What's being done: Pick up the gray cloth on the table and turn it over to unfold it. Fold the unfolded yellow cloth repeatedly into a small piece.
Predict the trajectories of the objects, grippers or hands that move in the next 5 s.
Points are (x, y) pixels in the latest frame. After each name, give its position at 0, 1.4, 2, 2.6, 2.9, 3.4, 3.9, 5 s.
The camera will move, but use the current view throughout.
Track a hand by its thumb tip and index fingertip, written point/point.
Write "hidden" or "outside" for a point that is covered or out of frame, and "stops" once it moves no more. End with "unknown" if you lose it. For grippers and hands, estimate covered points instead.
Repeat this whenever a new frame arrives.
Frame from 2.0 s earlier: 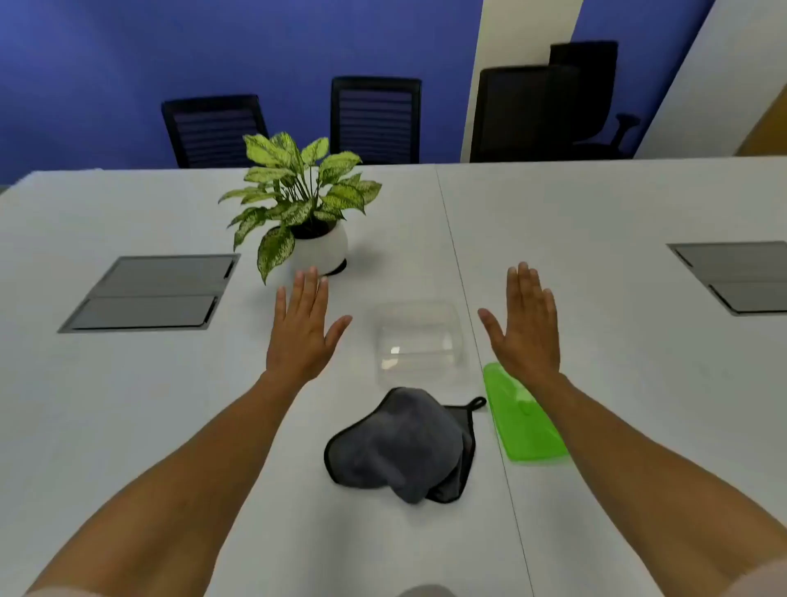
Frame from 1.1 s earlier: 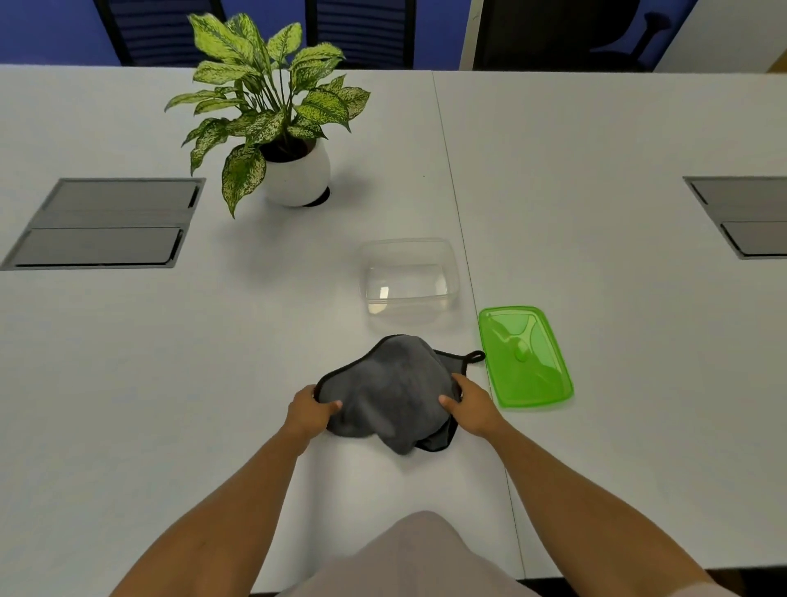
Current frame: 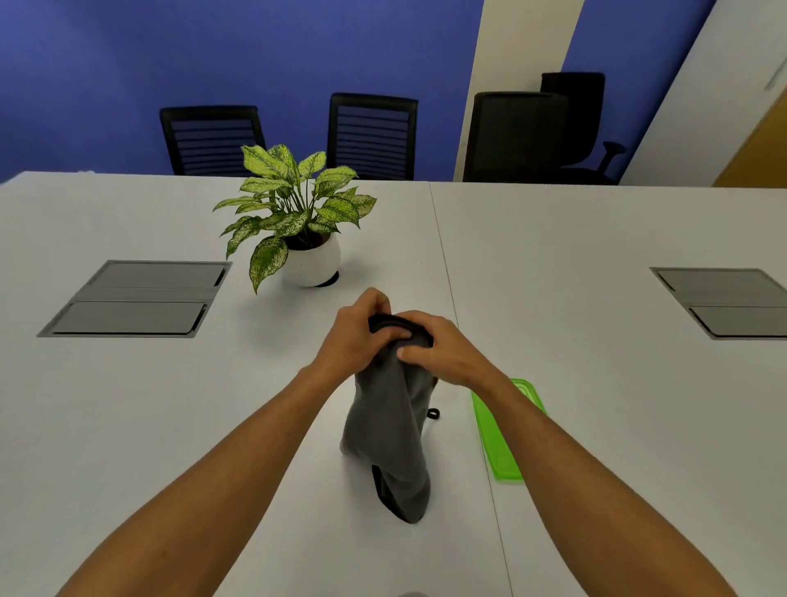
gray and yellow cloth: (391, 416) (422, 304) (416, 309) (424, 326) (418, 325) (433, 320) (460, 313) (437, 301)
left hand: (404, 329)/(389, 316) (299, 223)/(303, 215) (314, 206)/(315, 226) (423, 197)/(435, 213) (421, 196)/(428, 196) (451, 234)/(446, 215) (424, 275)/(424, 243) (379, 164)/(381, 141)
right hand: (400, 348)/(388, 320) (579, 206)/(569, 202) (533, 216)/(527, 234) (426, 201)/(426, 185) (428, 203)/(422, 198) (435, 194)/(433, 199) (465, 213)/(459, 211) (528, 195)/(524, 170)

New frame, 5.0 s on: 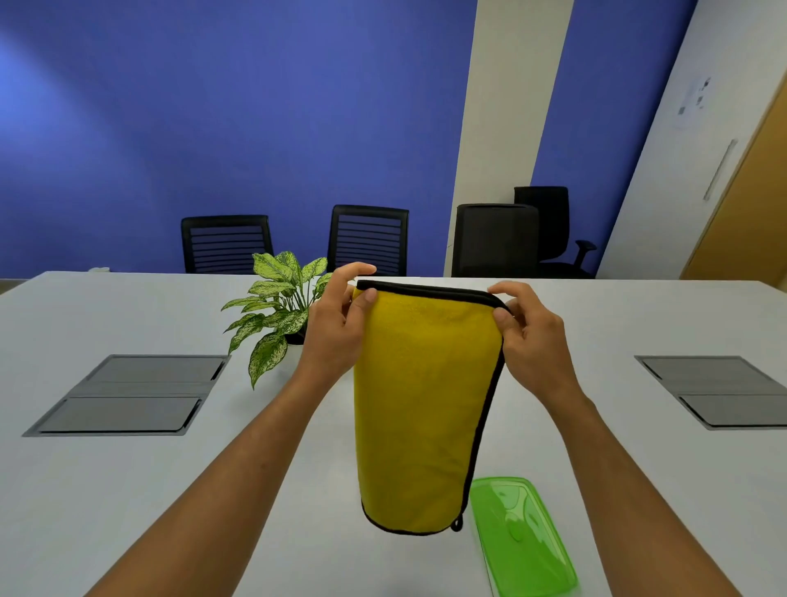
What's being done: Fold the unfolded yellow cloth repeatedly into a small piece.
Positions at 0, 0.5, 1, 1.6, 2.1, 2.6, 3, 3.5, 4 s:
gray and yellow cloth: (422, 404) (400, 390) (428, 414) (450, 391) (429, 392) (410, 408) (412, 405) (410, 392) (415, 387)
left hand: (371, 285)/(373, 267) (421, 285)/(417, 282) (419, 328)/(417, 323) (327, 368)/(329, 378) (292, 308)/(302, 325) (392, 320)/(384, 330) (409, 313)/(411, 316) (408, 331)/(428, 317) (400, 369)/(392, 334)
right hand: (496, 307)/(491, 287) (445, 302)/(450, 281) (426, 282)/(428, 281) (565, 305)/(564, 307) (566, 322)/(551, 328) (428, 322)/(437, 333) (418, 312)/(420, 317) (415, 322)/(413, 316) (444, 344)/(422, 330)

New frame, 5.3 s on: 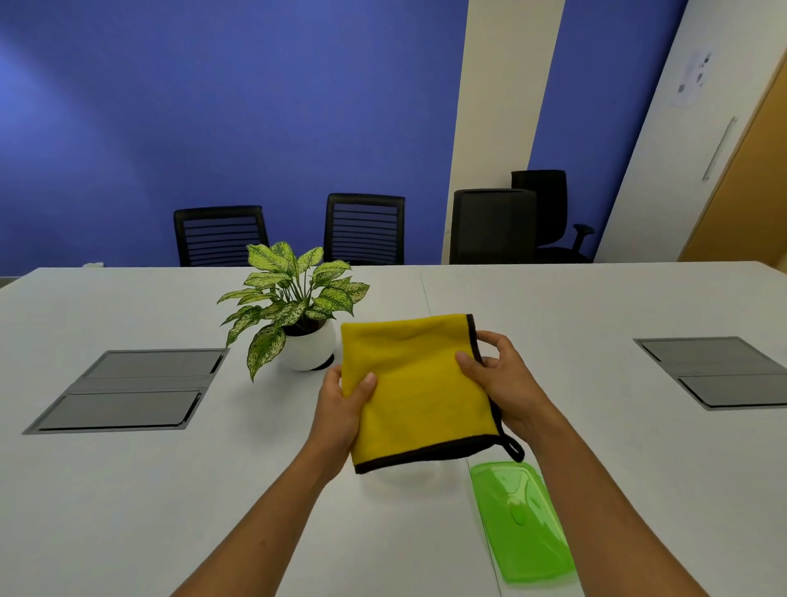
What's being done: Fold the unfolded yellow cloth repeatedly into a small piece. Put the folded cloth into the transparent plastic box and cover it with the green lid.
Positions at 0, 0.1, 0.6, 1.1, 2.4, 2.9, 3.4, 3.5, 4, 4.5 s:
gray and yellow cloth: (416, 391) (411, 396) (415, 403) (412, 396) (402, 393) (397, 416) stops
green plastic lid: (521, 519) (521, 519) (521, 519) (521, 519) (521, 519) (521, 519) (521, 519) (521, 519) (521, 521) (512, 504)
left hand: (371, 370)/(359, 361) (364, 368)/(340, 346) (385, 417)/(365, 351) (371, 402)/(368, 370) (374, 405)/(374, 392) (371, 436)/(377, 425) (367, 441)/(378, 425) (364, 435)/(373, 411) (364, 432)/(352, 412) (361, 439)/(351, 417)
right hand: (457, 354)/(470, 335) (455, 376)/(467, 332) (459, 414)/(454, 362) (460, 405)/(453, 385) (428, 407)/(429, 388) (429, 428)/(423, 418) (425, 429)/(420, 421) (421, 423)/(421, 407) (495, 500)/(539, 485) (495, 488)/(539, 468)

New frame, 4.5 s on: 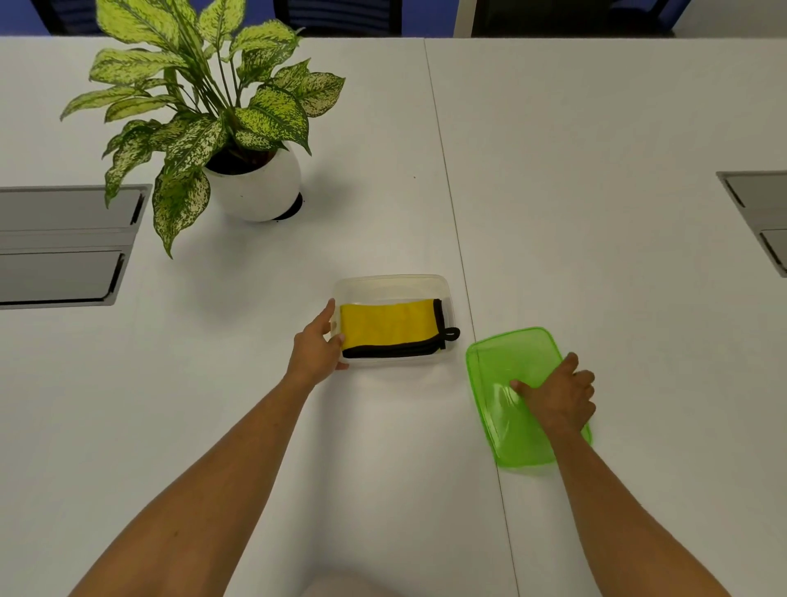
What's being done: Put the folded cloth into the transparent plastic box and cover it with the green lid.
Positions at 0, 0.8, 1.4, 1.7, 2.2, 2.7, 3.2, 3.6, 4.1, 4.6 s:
green plastic lid: (525, 395) (395, 306) (394, 314) stops
left hand: (342, 333)/(328, 301) (340, 334)/(333, 303) (334, 317)/(340, 327) (334, 322)/(332, 332) (345, 317)/(335, 333) (346, 317)/(330, 324) (348, 318)/(337, 294) (347, 312)/(339, 300) (349, 312)/(337, 301) (347, 315)/(337, 293)
right hand: (511, 386)/(570, 365) (395, 350)/(385, 327) (384, 369)/(380, 338) (368, 369)/(377, 340) (437, 300)/(458, 287) (436, 302)/(447, 277) (443, 308)/(450, 283) (451, 308)/(456, 294) (457, 310)/(455, 335) (438, 310)/(446, 291)

